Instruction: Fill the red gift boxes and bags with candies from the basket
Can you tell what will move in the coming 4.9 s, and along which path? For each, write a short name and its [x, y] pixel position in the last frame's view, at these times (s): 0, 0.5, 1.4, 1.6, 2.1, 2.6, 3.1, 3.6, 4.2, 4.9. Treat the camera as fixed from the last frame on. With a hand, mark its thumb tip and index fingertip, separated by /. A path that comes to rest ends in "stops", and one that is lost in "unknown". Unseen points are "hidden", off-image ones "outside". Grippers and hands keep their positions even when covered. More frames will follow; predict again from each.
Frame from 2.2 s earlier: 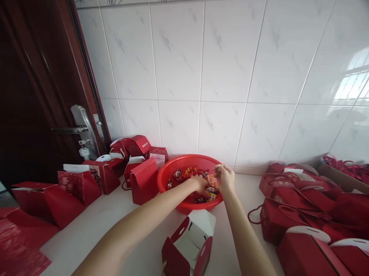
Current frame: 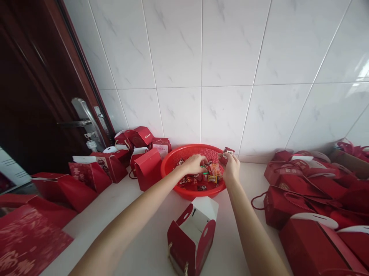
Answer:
left hand: [205, 172]/[207, 165] [191, 194]/[194, 195] [185, 193]/[188, 192] [183, 192]/[186, 192] [192, 170]/[193, 171] [187, 169]/[186, 166] [184, 174]/[195, 171] [186, 171]/[185, 168] [179, 186]/[185, 181] [189, 163]/[189, 160]

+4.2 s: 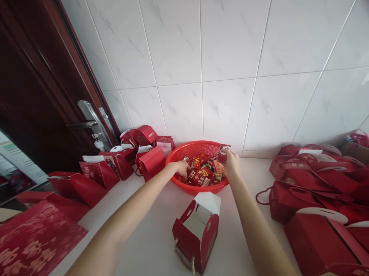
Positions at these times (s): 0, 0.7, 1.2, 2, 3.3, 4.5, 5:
bunch of wrapped candies and red snack packets: [223, 153] [223, 153] [224, 153] [217, 155] [210, 148] [218, 150] [223, 149]
left hand: [184, 182]/[189, 177] [192, 159]/[192, 157] [192, 154]/[191, 158] [205, 147]/[206, 146] [207, 150]/[209, 149] [205, 170]/[206, 170] [204, 153]/[206, 148]
right hand: [222, 149]/[221, 150] [221, 149]/[221, 150] [221, 149]/[221, 151] [214, 150]/[214, 151] [215, 149]/[216, 151] [221, 149]/[224, 150] [224, 146]/[226, 149]

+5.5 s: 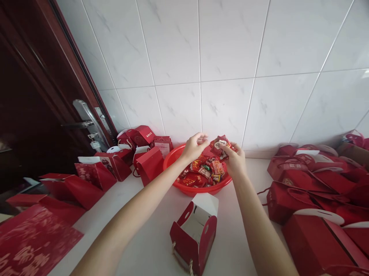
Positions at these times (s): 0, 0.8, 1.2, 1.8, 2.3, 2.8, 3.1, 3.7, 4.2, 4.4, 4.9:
small red gift box with rope handles: [194, 234] [194, 234] [194, 234] [194, 234] [193, 242] [194, 238] [200, 223] [198, 241] [195, 235] [204, 251] [204, 251]
bunch of wrapped candies and red snack packets: [221, 146] [223, 143] [215, 150] [218, 176] [214, 179] [211, 184] [214, 194] [206, 201] [217, 202] [223, 202] [228, 214]
small red-orange wrapped candy: hidden [204, 166] [190, 167] [200, 217] hidden hidden hidden hidden hidden hidden hidden
left hand: [208, 144]/[210, 139] [210, 176]/[209, 171] [193, 162]/[197, 160] [203, 205]/[199, 223] [193, 221]/[197, 226] [182, 206]/[193, 210] [199, 192]/[201, 189] [196, 200]/[202, 195] [195, 193]/[199, 195] [192, 190]/[194, 198] [181, 210]/[186, 230]
right hand: [219, 144]/[227, 143] [220, 140]/[228, 139] [208, 150]/[217, 145] [207, 179]/[213, 166] [203, 184]/[210, 169] [198, 193]/[205, 175] [205, 208]/[205, 190] [199, 208]/[200, 203] [213, 205]/[208, 189] [216, 201]/[212, 191] [219, 219]/[217, 202]

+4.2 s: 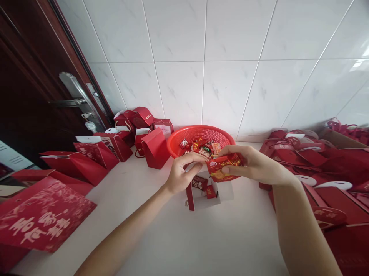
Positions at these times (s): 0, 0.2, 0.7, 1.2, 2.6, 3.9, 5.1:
small red gift box with rope handles: [206, 191] [217, 198] [217, 198] [217, 198] [217, 198] [217, 199] [222, 208]
bunch of wrapped candies and red snack packets: [224, 167] [229, 167] [237, 171] [233, 172] [220, 167] [229, 165] [219, 197]
left hand: [203, 163]/[207, 165] [201, 160]/[203, 166] [197, 171]/[203, 184] [206, 169]/[212, 180] [216, 171]/[219, 160] [209, 194]/[216, 182] [214, 213]/[215, 202]
right hand: [221, 168]/[215, 159] [224, 166]/[219, 160] [231, 174]/[225, 165] [225, 172]/[220, 168] [225, 163]/[223, 160] [229, 155]/[231, 160] [229, 186]/[222, 192]

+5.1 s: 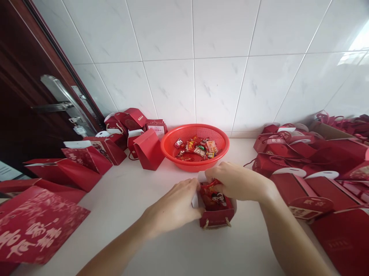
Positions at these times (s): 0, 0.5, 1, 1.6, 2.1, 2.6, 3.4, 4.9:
small red gift box with rope handles: [216, 205] [208, 197] [208, 197] [208, 197] [208, 197] [209, 202] [209, 205] [214, 202]
bunch of wrapped candies and red snack packets: [213, 195] [205, 190] [204, 192] [203, 191] [205, 188] [206, 190] hidden hidden
left hand: [208, 211]/[209, 200] [203, 202]/[198, 196] [200, 203]/[201, 195] [201, 202]/[199, 195] [201, 200]/[196, 198] [198, 184]/[190, 199] [199, 195]/[204, 199] [214, 196]/[206, 188]
right hand: [222, 183]/[216, 189] [212, 182]/[207, 189] [213, 193]/[208, 197] [211, 188]/[208, 194] [209, 188]/[203, 187] [212, 184]/[211, 186] [219, 187]/[216, 177] [224, 183]/[219, 181]

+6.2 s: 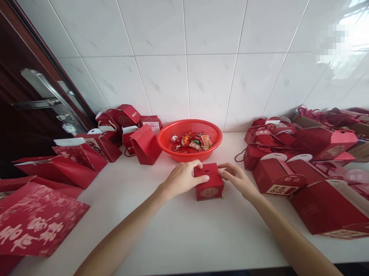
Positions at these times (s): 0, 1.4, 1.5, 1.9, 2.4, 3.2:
left hand: [208, 177]/[201, 172] [187, 172]/[188, 162] [190, 163]/[193, 157] [202, 168]/[207, 158] [198, 160]/[203, 155] [202, 166]/[210, 152]
right hand: [217, 169]/[217, 170] [210, 177]/[207, 175] [210, 176]/[207, 174] [210, 175]/[206, 172] [203, 165]/[203, 166] [196, 163]/[205, 164]

